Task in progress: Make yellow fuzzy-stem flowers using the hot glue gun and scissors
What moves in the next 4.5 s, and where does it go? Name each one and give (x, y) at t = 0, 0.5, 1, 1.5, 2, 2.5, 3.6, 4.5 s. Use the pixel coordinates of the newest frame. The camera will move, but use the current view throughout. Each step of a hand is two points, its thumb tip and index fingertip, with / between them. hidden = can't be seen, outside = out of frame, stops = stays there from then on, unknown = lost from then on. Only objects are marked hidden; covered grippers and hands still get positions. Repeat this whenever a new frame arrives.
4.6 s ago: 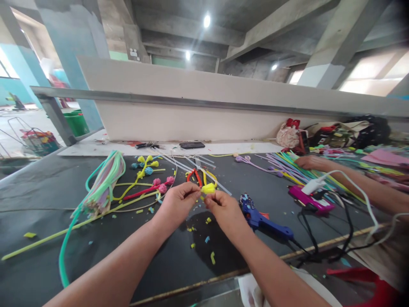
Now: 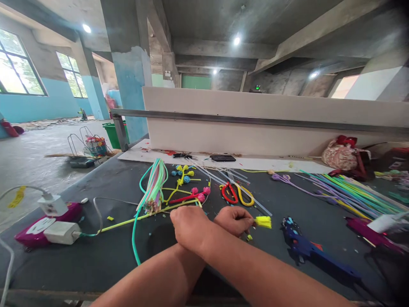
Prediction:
yellow fuzzy-stem flower: (263, 222) (263, 230) (261, 241) (264, 231) (261, 221) (266, 227) stops
short yellow-green fuzzy stem piece: (210, 183) (209, 183) (222, 181) (240, 179) (273, 219) (277, 230) hidden hidden
left hand: (252, 219)/(256, 225) (254, 230)/(258, 234) (256, 238)/(261, 242) (259, 231)/(254, 236) (249, 220)/(254, 224) (251, 226)/(258, 230) (255, 231)/(262, 233) (254, 231)/(261, 235)
right hand: (179, 230)/(177, 228) (206, 180)/(207, 178) (201, 181)/(202, 178) (241, 181)/(239, 181) (278, 221)/(271, 215) (284, 230)/(283, 232) (275, 230)/(277, 235) (268, 228)/(269, 221)

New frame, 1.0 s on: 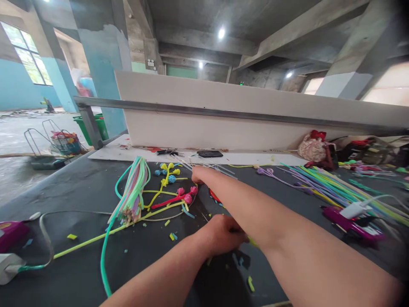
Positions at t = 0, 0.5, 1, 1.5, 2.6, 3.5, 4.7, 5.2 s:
yellow fuzzy-stem flower: (252, 242) (255, 233) (252, 222) (258, 229) (257, 229) (258, 230) (257, 226) (241, 202)
short yellow-green fuzzy stem piece: (211, 180) (232, 178) (268, 219) (273, 232) hidden hidden hidden hidden
left hand: (247, 241)/(252, 244) (251, 233)/(245, 239) (240, 222)/(245, 226) (242, 229)/(250, 232) (247, 234)/(253, 236) (245, 235)/(252, 238) (245, 229)/(251, 232) (239, 209)/(235, 217)
right hand: (188, 179)/(189, 176) (230, 179)/(228, 179) (269, 220)/(261, 213) (276, 230)/(275, 233) (266, 230)/(269, 237) (260, 230)/(260, 221) (267, 224)/(258, 220) (271, 218)/(271, 227)

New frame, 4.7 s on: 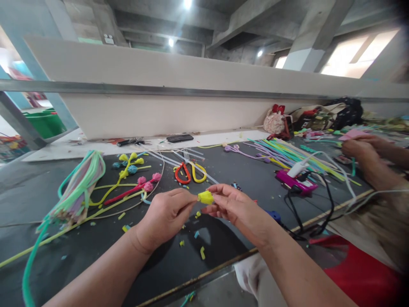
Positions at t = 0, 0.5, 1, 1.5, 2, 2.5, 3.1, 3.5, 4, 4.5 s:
yellow fuzzy-stem flower: (205, 197) (189, 177) (206, 200) (206, 198) (207, 194) (212, 200) (209, 206) (208, 205) (206, 202) (205, 201)
left hand: (193, 202)/(200, 204) (185, 184)/(183, 192) (200, 202)/(198, 212) (201, 202)/(197, 211) (192, 201)/(199, 201) (200, 205)/(201, 216) (205, 208)/(197, 226) (204, 207)/(195, 227) (204, 207)/(199, 224) (201, 205)/(196, 223)
right hand: (213, 193)/(208, 191) (217, 186)/(219, 195) (203, 209)/(203, 189) (204, 209)/(203, 187) (206, 207)/(207, 185) (207, 207)/(209, 196) (205, 212)/(205, 198) (207, 212)/(206, 198) (206, 207)/(204, 192) (213, 203)/(207, 191)

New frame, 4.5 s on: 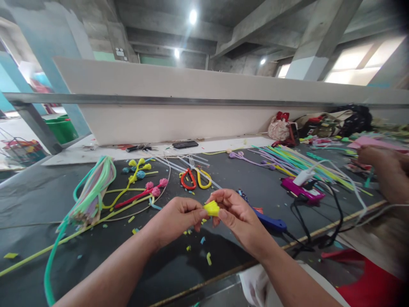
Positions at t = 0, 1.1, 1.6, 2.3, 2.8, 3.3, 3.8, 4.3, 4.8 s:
yellow fuzzy-stem flower: (212, 208) (204, 199) (201, 195) (197, 189) (194, 181) (198, 187) (201, 189) (204, 192) (208, 197)
short yellow-green fuzzy stem piece: hidden hidden hidden (158, 139) (198, 203) (196, 200) (204, 198) (212, 196) (220, 195)
left hand: (208, 211)/(203, 229) (192, 210)/(193, 208) (196, 209)/(202, 204) (187, 200)/(191, 202) (190, 188)/(190, 196) (190, 193)/(191, 203) (193, 195)/(194, 206) (196, 197)/(196, 208) (200, 204)/(201, 211)
right hand: (220, 210)/(214, 198) (175, 163)/(175, 164) (150, 159)/(151, 156) (157, 143)/(159, 144) (196, 208)/(203, 212) (197, 201)/(197, 206) (210, 192)/(211, 196) (202, 200)/(202, 205) (230, 194)/(229, 196)

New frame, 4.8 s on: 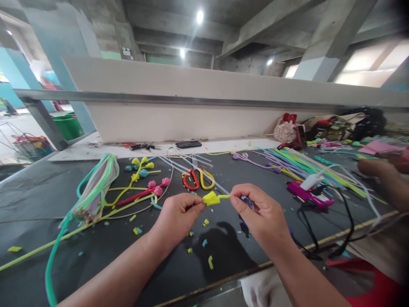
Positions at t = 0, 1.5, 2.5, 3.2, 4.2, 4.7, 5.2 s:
yellow fuzzy-stem flower: (211, 199) (210, 206) (215, 206) (212, 203) (215, 209) stops
left hand: (202, 206)/(203, 213) (207, 210)/(202, 221) (205, 213)/(205, 197) (206, 205)/(204, 205) (209, 207)/(210, 209) (211, 208)/(211, 206) (215, 214)/(211, 206)
right hand: (235, 197)/(233, 199) (220, 207)/(218, 213) (214, 204)/(217, 203) (229, 194)/(215, 198) (212, 217)/(213, 212) (212, 216)/(210, 202) (214, 213)/(212, 205)

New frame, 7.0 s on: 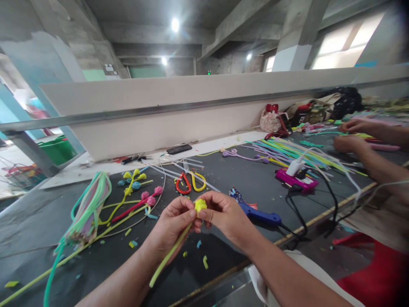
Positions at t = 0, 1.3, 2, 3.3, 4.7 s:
yellow fuzzy-stem flower: (201, 206) (202, 192) (224, 180) (197, 199) (182, 183)
left hand: (199, 211)/(193, 210) (205, 222)/(200, 221) (212, 242)/(216, 211) (202, 206)/(207, 202) (188, 184)/(196, 192)
right hand: (194, 212)/(197, 207) (200, 196)/(198, 199) (224, 181)/(221, 185) (197, 208)/(189, 205) (188, 217)/(191, 231)

